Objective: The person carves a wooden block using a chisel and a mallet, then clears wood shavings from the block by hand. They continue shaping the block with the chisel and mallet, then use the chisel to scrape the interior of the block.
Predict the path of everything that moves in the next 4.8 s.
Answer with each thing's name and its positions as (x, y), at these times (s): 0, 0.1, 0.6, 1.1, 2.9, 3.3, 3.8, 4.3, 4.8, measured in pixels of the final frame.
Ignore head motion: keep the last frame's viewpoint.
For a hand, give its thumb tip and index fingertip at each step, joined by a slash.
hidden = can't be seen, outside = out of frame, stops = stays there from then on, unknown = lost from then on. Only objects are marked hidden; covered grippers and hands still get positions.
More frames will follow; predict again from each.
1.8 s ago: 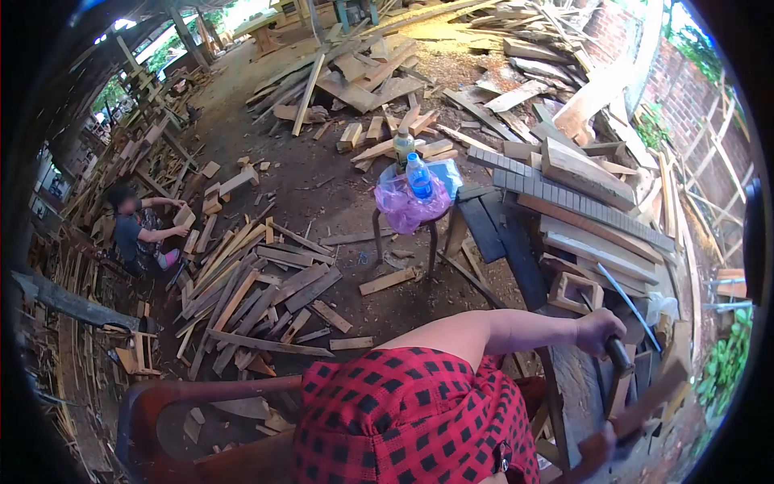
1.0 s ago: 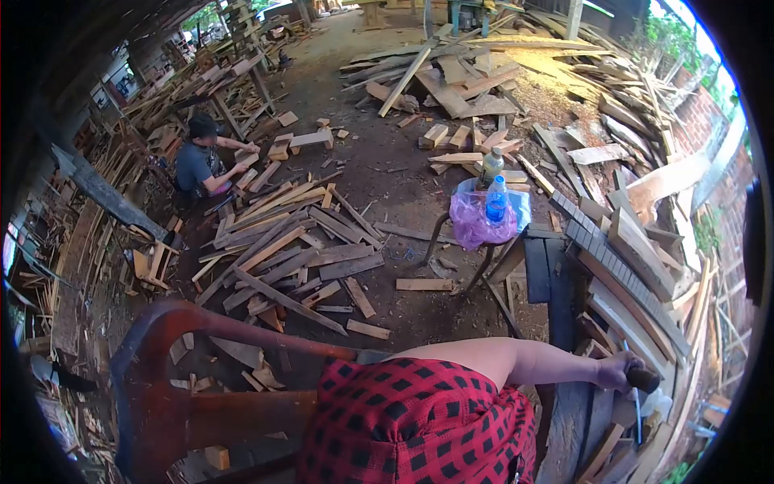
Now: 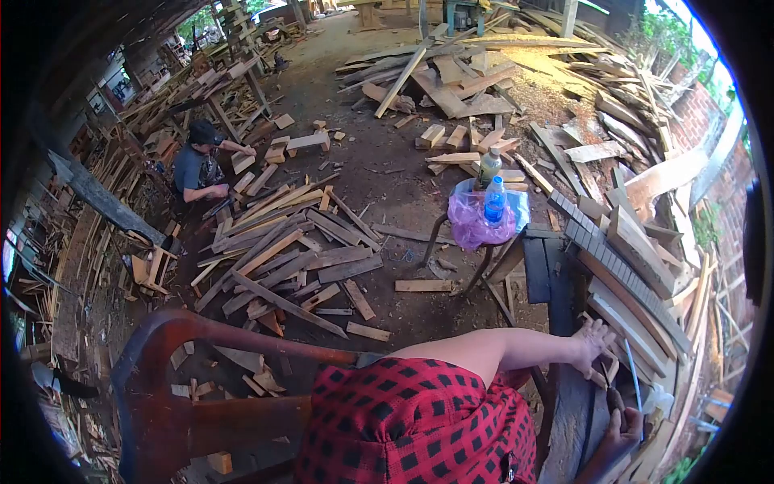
chisel with dark wooden handle: (611, 392) (610, 395) (605, 407) (612, 417) (595, 459) (604, 459) (603, 475) (623, 449) (626, 436)
hollowed light wooden block: (602, 367) (601, 367) (602, 369) (603, 369) (602, 367) (604, 374) (592, 407) (584, 415) (584, 413)
left hand: (588, 378)/(611, 338) (582, 376)/(604, 338) (581, 374)/(598, 347) (581, 377)/(601, 348) (594, 370)/(603, 365) (581, 375)/(603, 359) (570, 400)/(603, 385) (576, 389)/(601, 398) (575, 388)/(600, 397)
right hand: (620, 416)/(627, 411) (613, 420)/(621, 414) (606, 436)/(611, 431) (615, 445)/(621, 441) (604, 467)/(611, 467) (604, 467)/(609, 470) outside (619, 476)/(631, 468) (627, 456)/(636, 448)

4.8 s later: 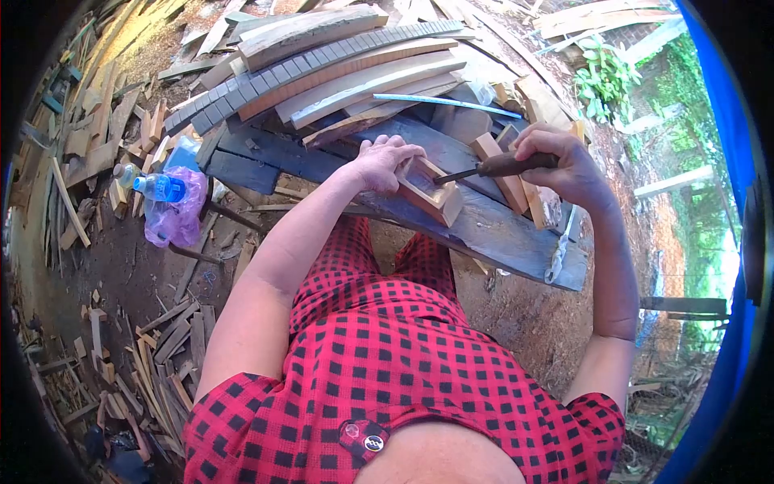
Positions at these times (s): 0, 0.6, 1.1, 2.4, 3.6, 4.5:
chisel with dark wooden handle: (496, 166) (457, 149) (490, 130) (495, 138) (477, 126) (458, 107)
thick wooden block mallet: (541, 195) (541, 195) (541, 195) (578, 147) (654, 117) (467, 233)
left hand: (387, 188)/(421, 159) (396, 194)/(424, 156) (507, 155)/(512, 142) (515, 165)/(516, 145) (503, 143)/(494, 128) (492, 120)/(478, 117)
right hand: (528, 177)/(526, 161) (466, 136)/(467, 132) (506, 133)/(493, 113) (593, 194)/(592, 144) (617, 152)/(614, 124) (460, 268)/(471, 239)

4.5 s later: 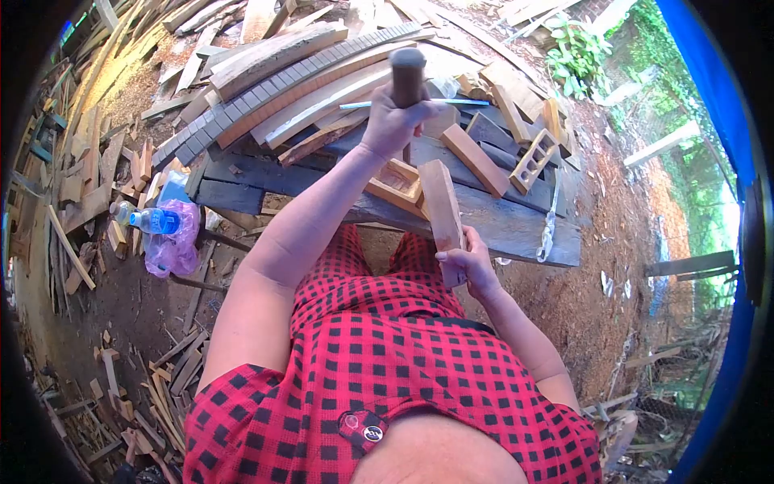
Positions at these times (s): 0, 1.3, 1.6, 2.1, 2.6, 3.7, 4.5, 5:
chisel with dark wooden handle: (406, 100) (423, 115) (423, 118) (422, 119) (423, 121) (424, 125) (429, 121) (416, 140)
thick wooden block mallet: (443, 220) (479, 100) (590, 61) (564, 44) (552, 51) (492, 88) (493, 137) (492, 155)
left hand: (440, 107)/(427, 106) (451, 125)/(439, 122) (452, 127)/(439, 124) (452, 129)/(439, 126) (444, 136)/(442, 125) (452, 142)/(439, 136) (452, 139)/(442, 129) (387, 211)/(399, 158)
right hand: (440, 255)/(450, 227) (500, 155)/(503, 103) (549, 93)/(557, 54) (544, 79)/(547, 55) (532, 92)/(523, 57) (528, 154)/(523, 100) (457, 119)/(475, 65) (417, 104)/(432, 100)

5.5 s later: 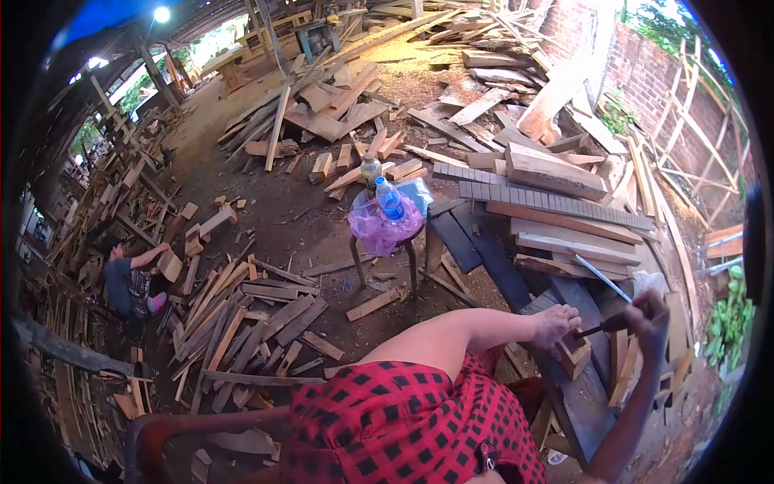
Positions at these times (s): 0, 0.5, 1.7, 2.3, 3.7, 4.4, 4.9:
chisel with dark wooden handle: (610, 324) (610, 322) (608, 360) (614, 393) (597, 369) stops
hollowed light wooden block: (570, 350) (571, 350) (574, 348) (565, 346) (565, 323) (569, 325) (570, 319)
left hand: (554, 354)/(577, 325) (556, 358)/(576, 328) (561, 356)/(578, 322) (546, 356)/(561, 328) (545, 348)/(553, 314) (549, 357)/(553, 321) (571, 368)/(599, 327)
right hand: (631, 307)/(636, 307) (641, 300)/(642, 304) (643, 362)/(644, 368) (626, 421)/(633, 415) (611, 397)/(617, 394) (613, 378)/(613, 381) (617, 380)/(618, 380)

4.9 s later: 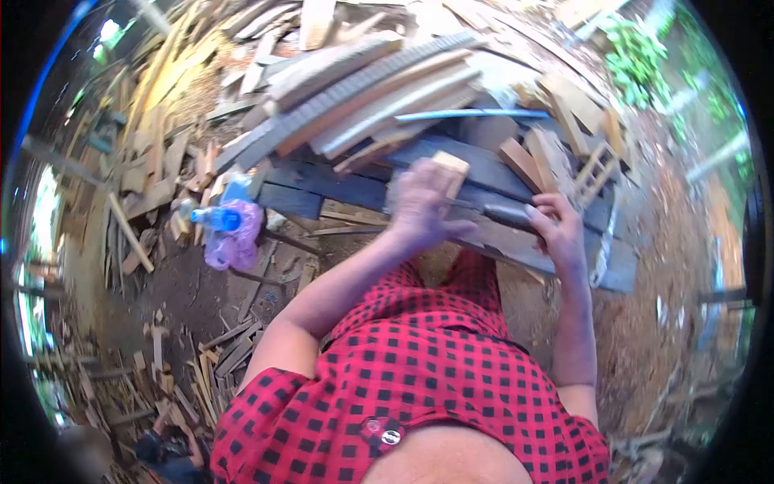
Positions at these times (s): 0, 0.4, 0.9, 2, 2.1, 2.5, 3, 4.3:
chisel with dark wooden handle: (492, 212) (496, 219) (487, 215) (493, 200) (494, 199) (488, 211) (484, 202) (480, 200)
thick wooden block mallet: (550, 163) (550, 163) (551, 163) (698, 275) (678, 295) (699, 294) (690, 299) (619, 242)
left hand: (468, 231)/(462, 171) (516, 240)/(518, 220) (502, 244)/(509, 218) (504, 224)/(508, 205) (514, 226)/(512, 207) (502, 236)/(508, 214) (493, 224)/(500, 205) (503, 218)/(503, 195)
right hand: (531, 209)/(535, 205) (581, 187)/(564, 178) (552, 194)/(579, 168) (638, 323)/(665, 250) (603, 311)/(636, 254) (666, 332)/(682, 264) (643, 332)/(667, 266) (599, 291)/(603, 249)

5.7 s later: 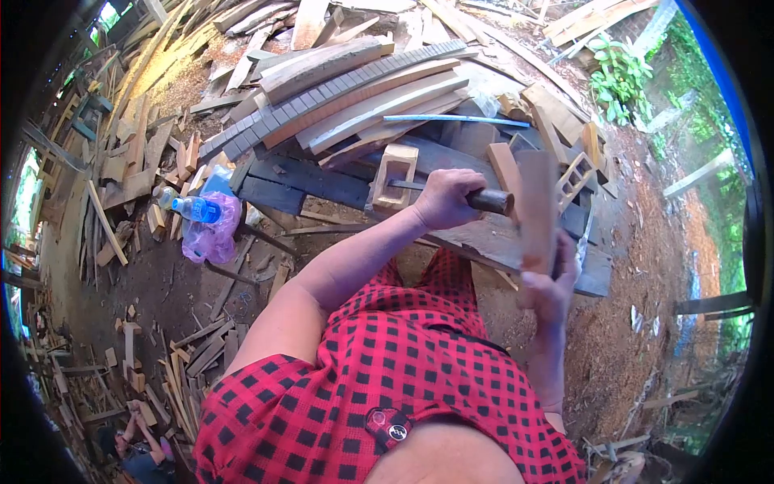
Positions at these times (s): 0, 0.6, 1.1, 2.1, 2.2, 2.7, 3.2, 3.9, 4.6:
chisel with dark wooden handle: (458, 195) (453, 192) (456, 200) (456, 189) (474, 195) (466, 219) (456, 210) (470, 199) (481, 191)
hollowed light wooden block: (394, 178) (394, 178) (394, 178) hidden hidden (425, 179) (425, 180) (419, 176) (418, 175)
thick wooden block mallet: (537, 225) (618, 228) (559, 196) (541, 194) stops
left hand: (481, 211)/(478, 193) (481, 209)/(477, 189) (474, 221)/(473, 198) (450, 199)/(448, 166) (434, 201)/(429, 162) (419, 218)/(393, 165) (411, 216)/(397, 162) (396, 206)/(395, 172) (395, 203)/(393, 176)
right hand: (525, 277)/(546, 231) (586, 279)/(599, 231) (548, 226)/(570, 203) (458, 206)/(467, 178) (465, 208)/(475, 188) (474, 244)/(473, 231) (470, 235)/(466, 206) (499, 223)/(505, 210) (482, 222)/(490, 213)

